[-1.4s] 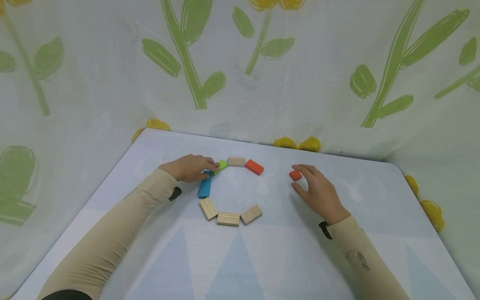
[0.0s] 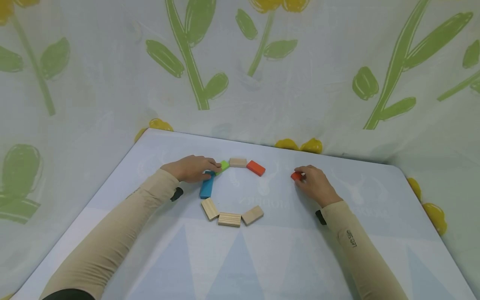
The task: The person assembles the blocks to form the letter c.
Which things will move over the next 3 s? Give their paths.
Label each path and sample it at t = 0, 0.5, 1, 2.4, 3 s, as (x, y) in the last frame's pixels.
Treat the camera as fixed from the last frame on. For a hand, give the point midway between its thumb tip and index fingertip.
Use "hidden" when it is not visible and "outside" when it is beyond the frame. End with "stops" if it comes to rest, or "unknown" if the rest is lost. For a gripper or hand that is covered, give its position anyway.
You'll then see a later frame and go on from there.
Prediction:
small red square block: (297, 177) (297, 177) (296, 168) (278, 175) (272, 183)
right hand: (295, 177) (294, 178) (294, 171) (276, 177) (270, 186)

